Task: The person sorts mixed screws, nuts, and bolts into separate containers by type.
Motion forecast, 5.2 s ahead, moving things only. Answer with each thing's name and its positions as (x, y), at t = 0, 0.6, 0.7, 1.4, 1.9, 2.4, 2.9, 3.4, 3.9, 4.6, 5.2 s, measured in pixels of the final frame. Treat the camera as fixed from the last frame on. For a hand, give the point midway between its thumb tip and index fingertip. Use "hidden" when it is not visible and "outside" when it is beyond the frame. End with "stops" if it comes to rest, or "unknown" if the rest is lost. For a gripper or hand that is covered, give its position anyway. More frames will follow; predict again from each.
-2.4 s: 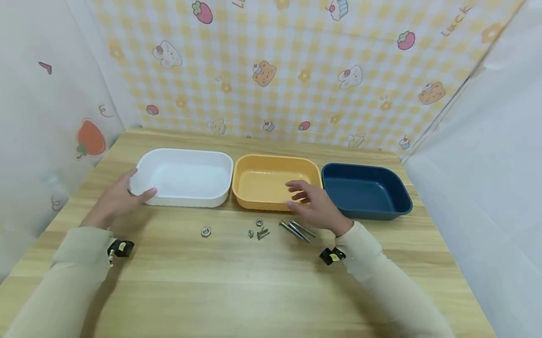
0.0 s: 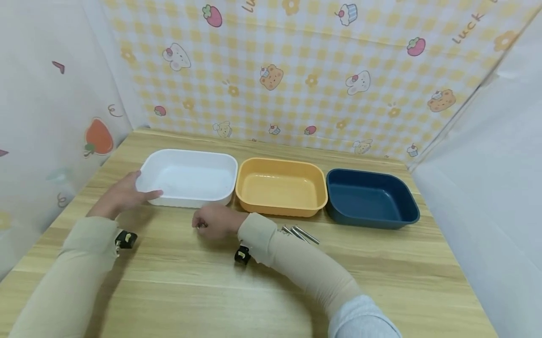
large silver nut: (202, 226) (187, 204) (185, 199) (202, 186) (206, 187) stops
small silver nut: (253, 237) (253, 237) (253, 237) (253, 237) (253, 237) (253, 237) (253, 237) (253, 237) (251, 238) (249, 238) (235, 217)
right hand: (192, 230) (179, 206) (178, 200) (195, 184) (204, 187) (202, 182) (207, 184) (229, 214) (241, 240) (242, 240) (229, 220)

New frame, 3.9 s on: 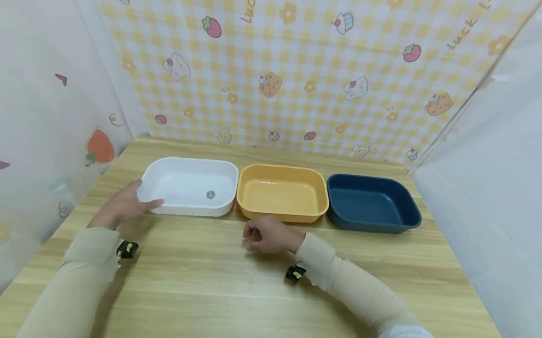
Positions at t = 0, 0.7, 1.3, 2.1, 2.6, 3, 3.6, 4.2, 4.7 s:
small silver nut: (253, 244) (250, 244) (236, 223) (209, 198) (196, 189) (202, 190) (201, 185) stops
right hand: (242, 246) (244, 246) (231, 227) (204, 198) (191, 185) (198, 184) (201, 178) (219, 168) (234, 193)

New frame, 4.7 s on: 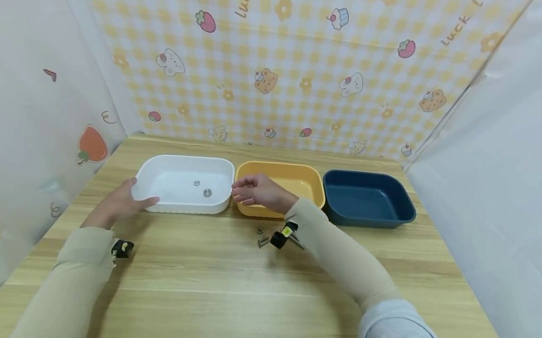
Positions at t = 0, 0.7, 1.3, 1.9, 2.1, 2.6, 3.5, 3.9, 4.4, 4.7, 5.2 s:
medium silver nut: (259, 230) (259, 230) (258, 229) (258, 230) (258, 229) (257, 230) (245, 226) (232, 208) (217, 190) (211, 183) (204, 179)
right hand: (230, 190) (252, 233) (252, 235) (255, 231) (255, 231) (252, 236) (239, 225) (227, 205) (212, 188) (206, 181) (197, 177)

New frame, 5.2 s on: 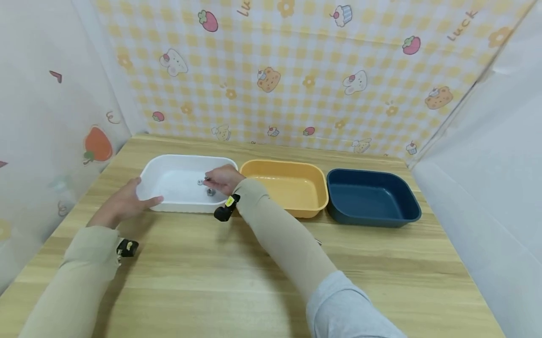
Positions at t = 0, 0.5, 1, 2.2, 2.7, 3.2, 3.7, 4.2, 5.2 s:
long silver bolt: hidden (305, 242) (305, 242) (305, 242) (305, 242) (305, 242) (305, 242) (306, 240) (303, 209)
left hand: (145, 186) (144, 189) (144, 190) (190, 171) (245, 196) (248, 211) stops
right hand: (200, 177) (205, 186) (208, 187) (237, 158) (284, 190) (301, 226) (304, 235) (304, 233) (302, 212)

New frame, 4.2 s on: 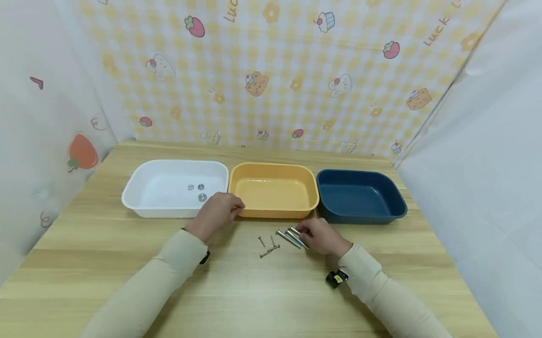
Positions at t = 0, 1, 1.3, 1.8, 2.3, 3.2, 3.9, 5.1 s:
long silver bolt: (297, 239) (294, 209) (291, 199) (282, 186) (277, 186) (274, 190) (281, 184) (281, 184)
long silver bolt: (299, 232) (299, 232) (299, 232) (299, 232) (299, 232) (299, 232) (299, 232) (318, 224)
right hand: (296, 233) (292, 212) (289, 202) (279, 190) (276, 187) (271, 192) (283, 176) (319, 235)

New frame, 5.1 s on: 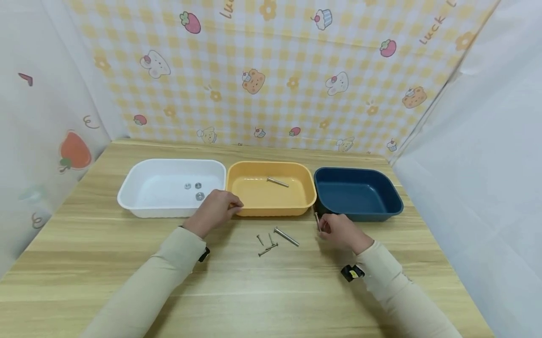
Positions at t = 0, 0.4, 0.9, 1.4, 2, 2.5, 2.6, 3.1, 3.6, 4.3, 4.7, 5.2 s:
long silver bolt: (318, 223) (318, 223) (317, 225) (313, 232) (305, 213) (301, 193) (300, 192) (294, 179) (286, 175) (275, 184) (274, 188) (276, 188)
right hand: (317, 233) (317, 232) (320, 233) (314, 235) (306, 219) (300, 199) (298, 195) (289, 183) (281, 178) (273, 187) (270, 192) (274, 184)

